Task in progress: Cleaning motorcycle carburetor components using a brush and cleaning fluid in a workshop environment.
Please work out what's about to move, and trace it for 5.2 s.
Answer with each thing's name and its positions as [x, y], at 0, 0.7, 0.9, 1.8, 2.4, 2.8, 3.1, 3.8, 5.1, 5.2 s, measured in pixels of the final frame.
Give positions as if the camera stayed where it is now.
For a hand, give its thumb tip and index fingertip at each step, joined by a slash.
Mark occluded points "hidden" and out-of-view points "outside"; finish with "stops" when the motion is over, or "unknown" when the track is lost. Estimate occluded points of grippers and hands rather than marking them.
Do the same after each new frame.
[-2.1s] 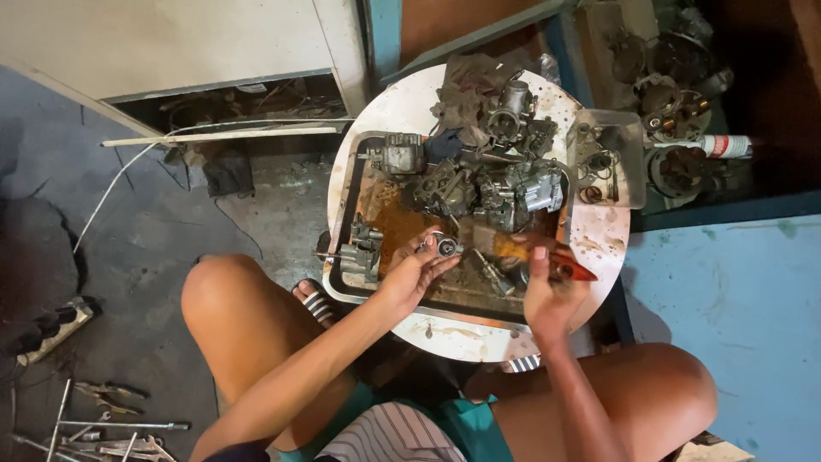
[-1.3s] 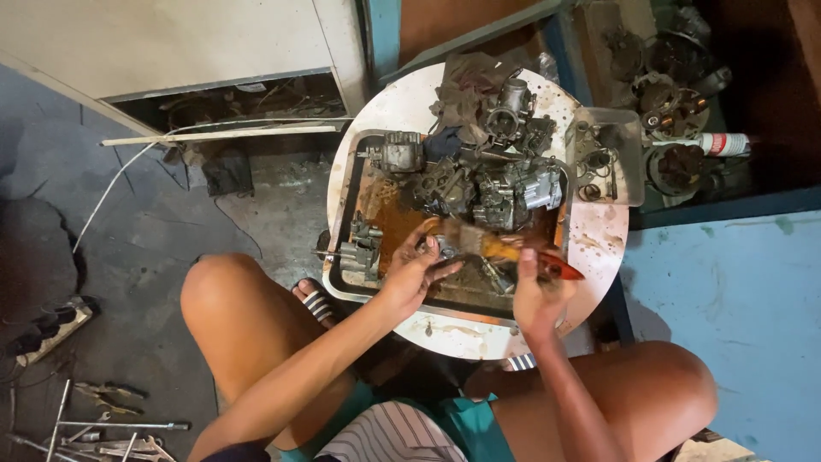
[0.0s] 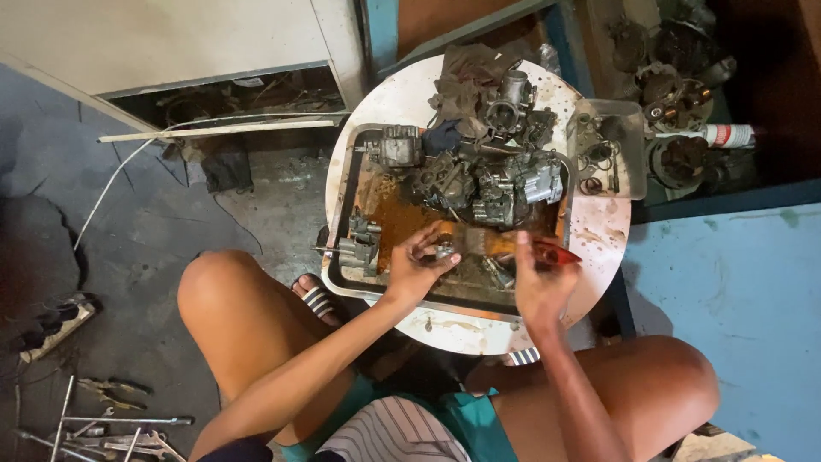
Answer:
paintbrush with red-tipped yellow handle: [511, 245] [499, 256] [497, 254] [492, 253] [516, 249] [514, 247] [531, 243] [520, 251] [522, 244] [504, 253]
left hand: [458, 257]/[440, 224] [455, 261]/[439, 229] [453, 265]/[446, 232] [448, 261]/[438, 224] [468, 259]/[452, 237] [460, 252]/[451, 235] [455, 257]/[444, 233] [458, 257]/[449, 227] [452, 257]/[439, 221] [444, 258]/[435, 219]
right hand: [507, 237]/[520, 248] [489, 244]/[495, 259] [495, 247]/[501, 260] [485, 244]/[495, 255] [524, 240]/[522, 248] [517, 239]/[516, 244] [546, 241]/[545, 250] [525, 239]/[522, 248] [530, 238]/[540, 247] [506, 248]/[521, 251]

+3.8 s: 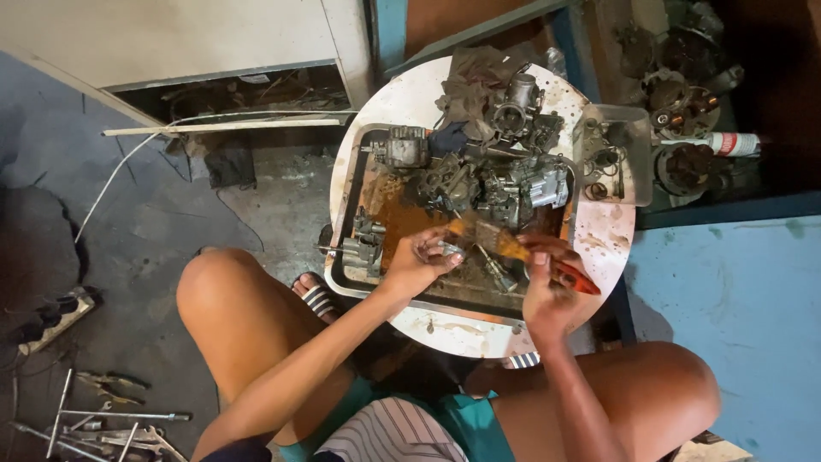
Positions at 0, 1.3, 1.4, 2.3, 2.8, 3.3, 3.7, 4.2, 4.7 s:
paintbrush with red-tipped yellow handle: [526, 254] [527, 247] [508, 256] [503, 250] [482, 260] [488, 252] [510, 251] [508, 244] [524, 240]
small metal carburetor part with orange cap: [444, 243] [444, 241] [435, 244] [437, 241] [430, 242] [433, 243] [433, 239] [424, 220] [433, 221]
left hand: [463, 259]/[453, 229] [456, 259]/[444, 223] [448, 259]/[440, 220] [436, 258]/[433, 220] [442, 255]/[431, 214] [443, 255]/[431, 222] [462, 248]/[444, 215] [437, 231]/[427, 206] [441, 226]/[434, 200]
right hand: [531, 242]/[527, 252] [535, 241]/[544, 251] [510, 251]/[526, 254] [504, 242]/[506, 257] [480, 255]/[485, 267] [490, 246]/[496, 250] [514, 248]/[517, 248] [524, 242]/[534, 247] [535, 246]/[539, 250]

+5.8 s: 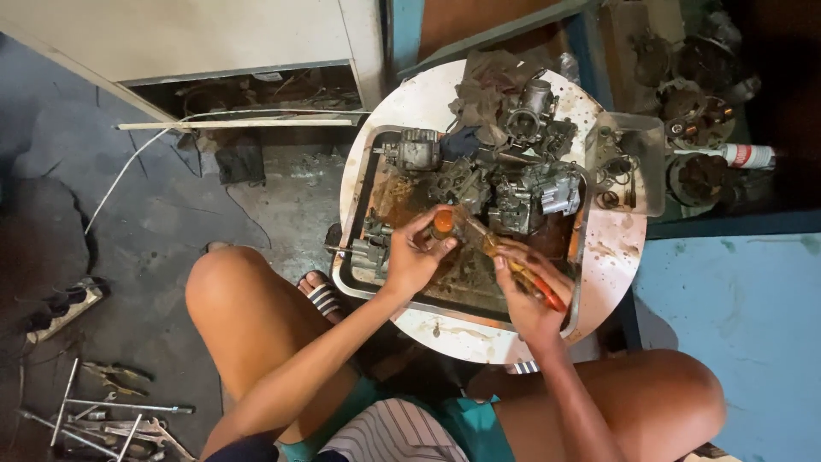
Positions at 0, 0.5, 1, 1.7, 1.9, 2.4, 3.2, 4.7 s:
left hand: [457, 239]/[449, 207] [448, 235]/[451, 209] [445, 232]/[446, 204] [447, 234]/[441, 206] [443, 230]/[435, 205] [440, 229]/[436, 210] [430, 222]/[430, 208] [429, 222]/[422, 200]
right hand: [486, 251]/[496, 255] [517, 255]/[526, 259] [492, 260]/[513, 263] [519, 255]/[529, 260] [507, 263]/[519, 267] [514, 257]/[523, 260] [507, 268]/[511, 265] [520, 264]/[526, 266]

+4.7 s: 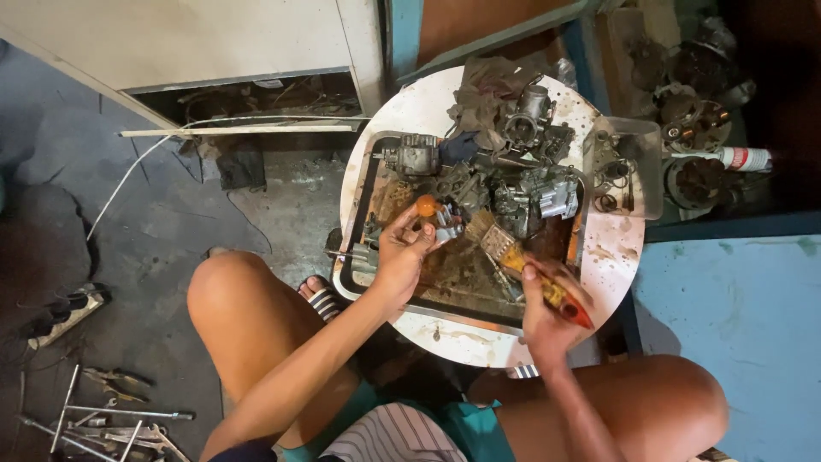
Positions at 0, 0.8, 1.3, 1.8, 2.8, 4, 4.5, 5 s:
paintbrush with red-tipped yellow handle: [529, 269] [497, 284] [497, 286] [480, 298] [437, 318] stops
small metal carburetor part with orange cap: [439, 219] [437, 217] [432, 213] [424, 211] [460, 255] [459, 262] [458, 258] [452, 262]
left hand: [430, 225]/[423, 204] [430, 224]/[424, 208] [429, 217]/[415, 202] [418, 216]/[403, 195] [463, 270]/[452, 234] [456, 265]/[455, 236] [451, 259]/[447, 234] [448, 264]/[449, 239]
right hand: [520, 267]/[526, 268] [486, 284]/[486, 282] [483, 281]/[482, 279] [465, 293]/[464, 287] [448, 291]/[486, 232] [444, 280]/[459, 247] [447, 278]/[460, 244] [440, 284]/[452, 246]

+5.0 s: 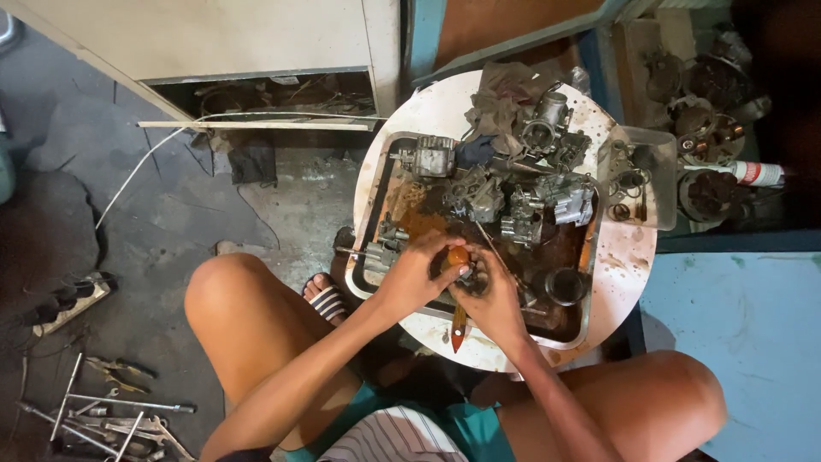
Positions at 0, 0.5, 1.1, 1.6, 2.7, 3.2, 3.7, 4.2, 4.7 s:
small metal carburetor part with orange cap: [464, 266] [456, 263] [450, 260] [439, 258] [438, 258] [452, 267] [471, 262] [480, 254] [480, 252]
gray metal carburetor body with protruding rod: [381, 253] [381, 253] [389, 252] [394, 251] [402, 250] [414, 251] [437, 246] [441, 244] [434, 244]
left hand: [462, 267]/[462, 242] [451, 263]/[449, 238] [449, 278]/[431, 206] [410, 283]/[397, 209] [415, 283]/[402, 229] [415, 286]/[409, 241] [444, 272]/[446, 215] [448, 283]/[449, 221] [441, 270]/[427, 213]
right hand: [451, 287]/[465, 249] [442, 282]/[453, 247] [439, 280]/[448, 248] [421, 277]/[436, 243] [423, 278]/[438, 249] [440, 289]/[450, 255] [459, 280]/[470, 246] [476, 272]/[488, 231] [477, 269]/[487, 234]

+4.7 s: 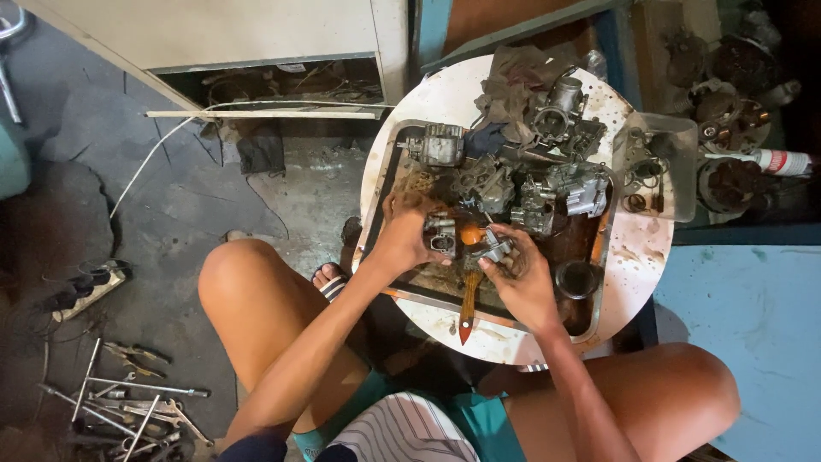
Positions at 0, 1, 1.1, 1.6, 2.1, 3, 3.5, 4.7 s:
small metal carburetor part with orange cap: [488, 244] [536, 224] [532, 223] [529, 221] [532, 220] [521, 245] stops
gray metal carburetor body with protruding rod: [440, 236] [472, 237] [470, 232] [478, 230] [482, 233] [470, 235] [471, 239] [468, 243]
left hand: [448, 262]/[434, 204] [470, 233]/[450, 212] [455, 224]/[445, 232] [470, 221]/[478, 233] [479, 232]/[484, 250] [456, 238]/[463, 249] [456, 247]/[465, 255] [457, 253]/[468, 254]
right hand: [484, 261]/[496, 225] [531, 241]/[559, 225] [524, 238]/[556, 223] [519, 235]/[546, 222] [526, 234]/[551, 218] [515, 258]/[541, 234] [518, 253]/[541, 223] [508, 263]/[540, 270]

